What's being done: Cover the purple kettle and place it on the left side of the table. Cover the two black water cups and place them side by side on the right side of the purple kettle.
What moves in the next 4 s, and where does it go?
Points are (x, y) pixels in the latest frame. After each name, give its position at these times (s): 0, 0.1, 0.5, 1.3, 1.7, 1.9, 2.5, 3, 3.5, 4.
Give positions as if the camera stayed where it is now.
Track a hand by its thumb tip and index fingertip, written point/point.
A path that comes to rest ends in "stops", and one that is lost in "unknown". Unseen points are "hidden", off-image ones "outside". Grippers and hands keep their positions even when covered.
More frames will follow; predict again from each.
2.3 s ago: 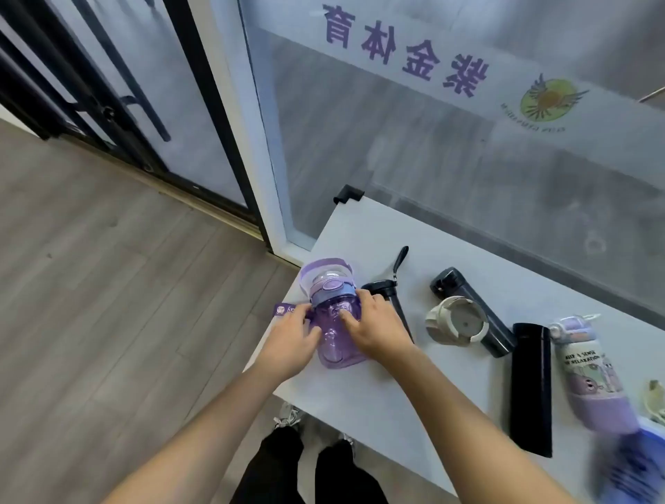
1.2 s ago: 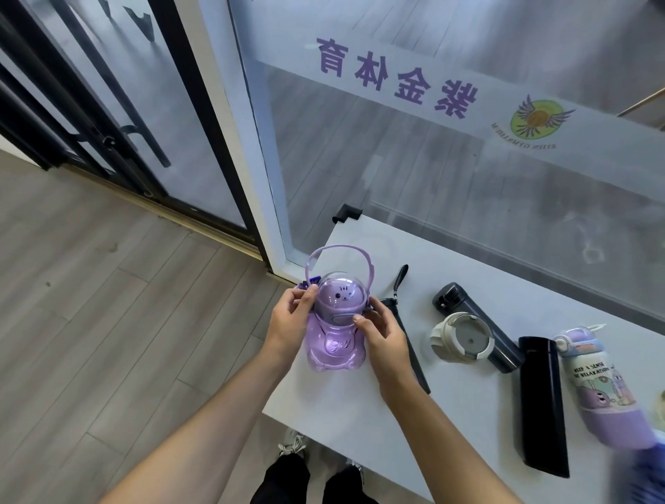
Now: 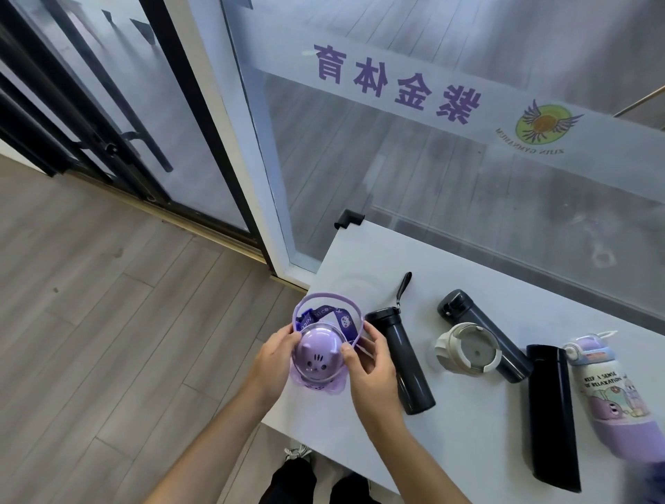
purple kettle with handle: (320, 355) (322, 343) (342, 287) (375, 234) stops
black water cup with strap: (402, 362) (402, 362) (402, 362) (402, 362) (402, 362) (402, 362) (402, 362) (394, 361) (394, 335) (435, 259)
left hand: (300, 335)/(314, 330) (306, 329)/(318, 318) (332, 268)/(339, 261) (371, 207)/(375, 207) (373, 204)/(379, 206) (373, 202)/(375, 207) (351, 267)/(342, 254) (331, 343)/(331, 326) (332, 352)/(337, 335) (355, 324)/(355, 311)
right hand: (343, 346)/(359, 322) (334, 340)/(358, 311) (349, 281)/(381, 258) (387, 224)/(413, 211) (390, 221)/(413, 209) (391, 221)/(413, 208) (395, 262)/(411, 242) (366, 324)/(392, 300) (377, 313)/(410, 284) (426, 266)/(447, 237)

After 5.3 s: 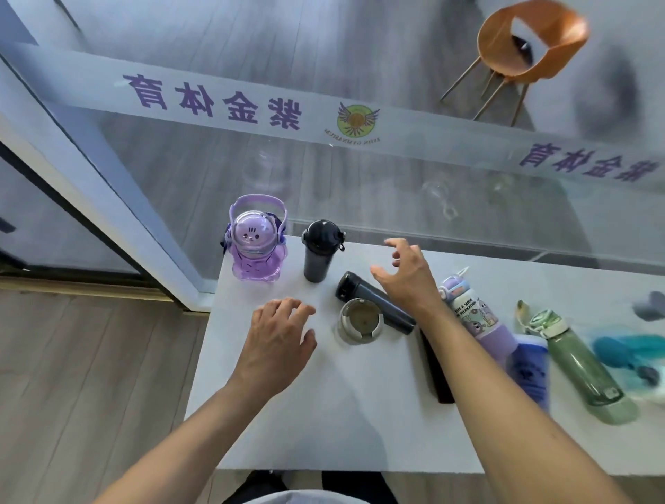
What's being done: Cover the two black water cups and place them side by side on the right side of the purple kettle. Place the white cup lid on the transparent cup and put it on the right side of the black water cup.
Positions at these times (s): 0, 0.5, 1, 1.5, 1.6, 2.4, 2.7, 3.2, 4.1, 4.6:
dark gray-black water cup: (376, 301) (376, 301) (371, 306) (391, 263) (389, 258) (374, 253) stops
transparent cup with white lid: (361, 321) (361, 321) (361, 321) (361, 321) (361, 321) (361, 321) (361, 321) (367, 319) (431, 303) (455, 249)
left hand: (308, 332)/(309, 315) (382, 346)/(376, 305) (378, 336)/(379, 307) (381, 335)/(382, 305) (380, 335)/(381, 305) (379, 336)/(378, 306) (379, 337)/(378, 306) (380, 340)/(372, 294) (411, 331)/(405, 301) (418, 353)/(409, 328)
right hand: (374, 269)/(387, 246) (367, 289)/(371, 271) (344, 299)/(351, 280) (388, 264)/(396, 231) (389, 269)/(398, 233) (374, 263)/(385, 226) (375, 268)/(394, 220) (393, 340)/(391, 297) (429, 324)/(443, 278) (450, 267)/(465, 231)

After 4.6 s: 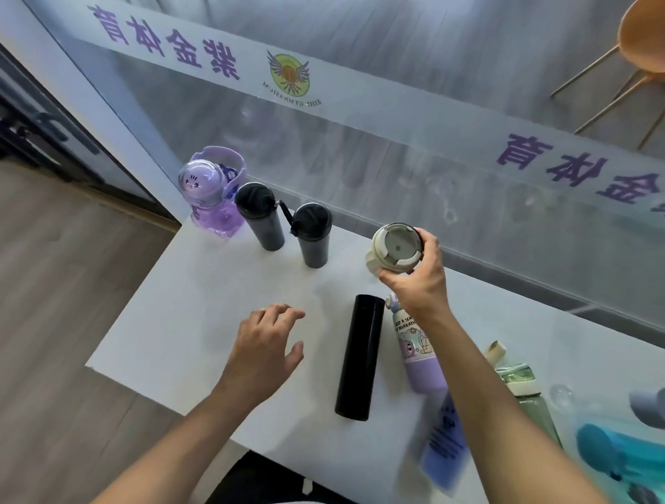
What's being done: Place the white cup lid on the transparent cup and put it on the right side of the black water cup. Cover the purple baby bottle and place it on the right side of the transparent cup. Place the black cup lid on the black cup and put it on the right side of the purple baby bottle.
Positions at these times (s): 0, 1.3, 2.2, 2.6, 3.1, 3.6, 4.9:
transparent cup with white lid: (394, 250) (371, 261) stops
purple cartoon baby bottle: (417, 348) (417, 348) (418, 339) (430, 342) (448, 297) (441, 287) (439, 282)
tall black thermos cup: (359, 356) (359, 356) (355, 367) (355, 374) (355, 376) (355, 375) (367, 381)
left hand: (299, 346)/(301, 318) (295, 336)/(300, 317) (364, 388)/(380, 345) (359, 395)/(377, 354) (360, 393)/(379, 353) (361, 394)/(379, 354) (363, 401)/(391, 358)
right hand: (371, 267)/(408, 232) (357, 279)/(391, 242) (390, 310)/(423, 294) (407, 313)/(446, 283) (431, 303)/(471, 269) (422, 293)/(462, 260) (421, 365)/(446, 347)

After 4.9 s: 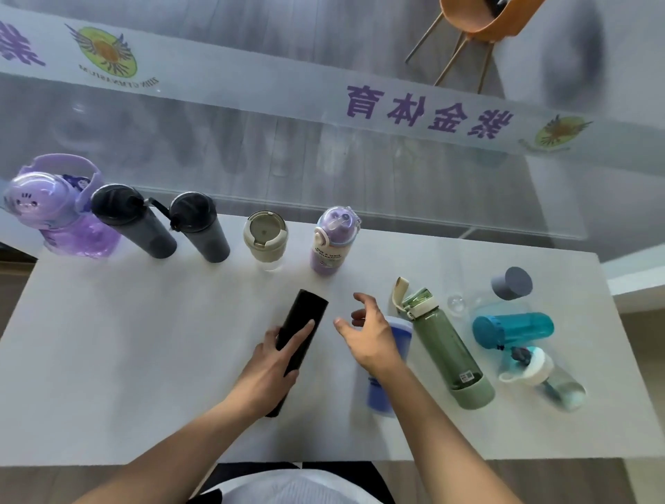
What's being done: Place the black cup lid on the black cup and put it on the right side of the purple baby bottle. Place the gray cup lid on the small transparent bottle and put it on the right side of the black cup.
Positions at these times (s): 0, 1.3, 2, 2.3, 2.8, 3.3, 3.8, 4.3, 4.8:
tall black thermos cup: (294, 348) (407, 250) stops
small transparent bottle with gray lid: (492, 292) (492, 292) (492, 292) (492, 292) (492, 292) (475, 275) (453, 257) stops
left hand: (295, 368)/(309, 319) (353, 272)/(356, 225) (352, 275)/(352, 240) (358, 272)/(354, 238) (419, 283)/(435, 231) (424, 287)/(434, 236) (424, 290)/(437, 235) (422, 291)/(435, 236) (420, 292)/(432, 239)
right hand: (337, 316)/(356, 293) (413, 256)/(422, 219) (404, 251)/(422, 217) (412, 251)/(436, 208) (483, 292)/(495, 254) (473, 277)/(486, 249) (458, 263)/(467, 234) (452, 259)/(463, 229) (465, 263)/(490, 224)

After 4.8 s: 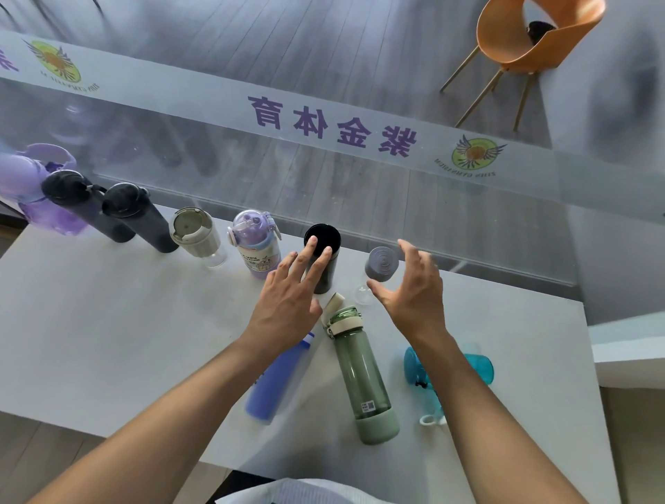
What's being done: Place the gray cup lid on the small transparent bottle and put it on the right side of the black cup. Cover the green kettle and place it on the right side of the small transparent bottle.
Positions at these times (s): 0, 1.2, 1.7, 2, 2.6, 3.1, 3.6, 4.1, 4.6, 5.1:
green kettle bottle: (362, 375) (360, 380) (390, 371) (420, 335) (446, 291) stops
blue cup with white lid: (279, 380) (295, 374) (293, 375) (298, 373) (305, 363) (306, 366) (308, 367) (316, 368) (310, 365) (393, 384)
left hand: (311, 304)/(325, 250) (283, 405)/(307, 360) (290, 388)/(310, 352) (296, 384)/(318, 350) (310, 390)/(321, 351) (314, 393)/(322, 352) (315, 393)/(322, 352) (312, 391)/(327, 348) (311, 388)/(295, 335) (371, 416)/(375, 364)
right hand: (370, 282)/(402, 245) (329, 343)/(359, 329) (380, 348)/(426, 326) (414, 335)/(463, 313) (438, 296)/(473, 264) (438, 293)/(478, 266) (431, 287)/(475, 266) (431, 292)/(480, 261) (460, 347)/(489, 324) (387, 397)/(420, 356)

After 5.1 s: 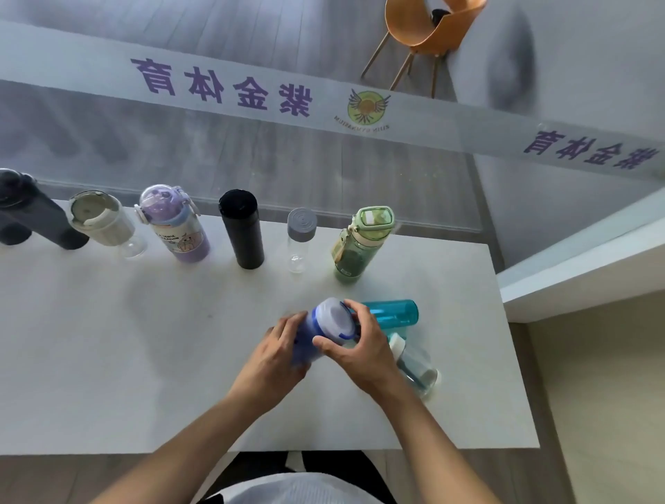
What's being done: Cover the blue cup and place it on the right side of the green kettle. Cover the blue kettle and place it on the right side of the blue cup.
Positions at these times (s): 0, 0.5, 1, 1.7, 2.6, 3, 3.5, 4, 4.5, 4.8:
blue cup with white lid: (322, 329) (403, 295) (431, 259) (412, 249) stops
teal blue kettle bottle: (387, 315) (387, 315) (387, 315) (387, 315) (385, 319) (392, 309) (414, 306) (444, 294) (454, 265) (455, 264)
left hand: (308, 364)/(306, 316) (378, 331)/(371, 292) (377, 338)/(367, 311) (357, 337)/(350, 312) (365, 340)/(360, 299) (375, 330)/(372, 286) (428, 329)/(429, 276) (422, 299)/(429, 270) (410, 283)/(427, 245) (410, 285)/(429, 246)
right hand: (314, 338)/(344, 300) (406, 303)/(431, 268) (425, 272)/(446, 235) (404, 262)/(424, 224) (426, 318)/(444, 282) (423, 321)/(437, 286) (413, 326)/(428, 286) (439, 311)/(462, 275) (455, 279)/(475, 245) (457, 279)/(476, 243)

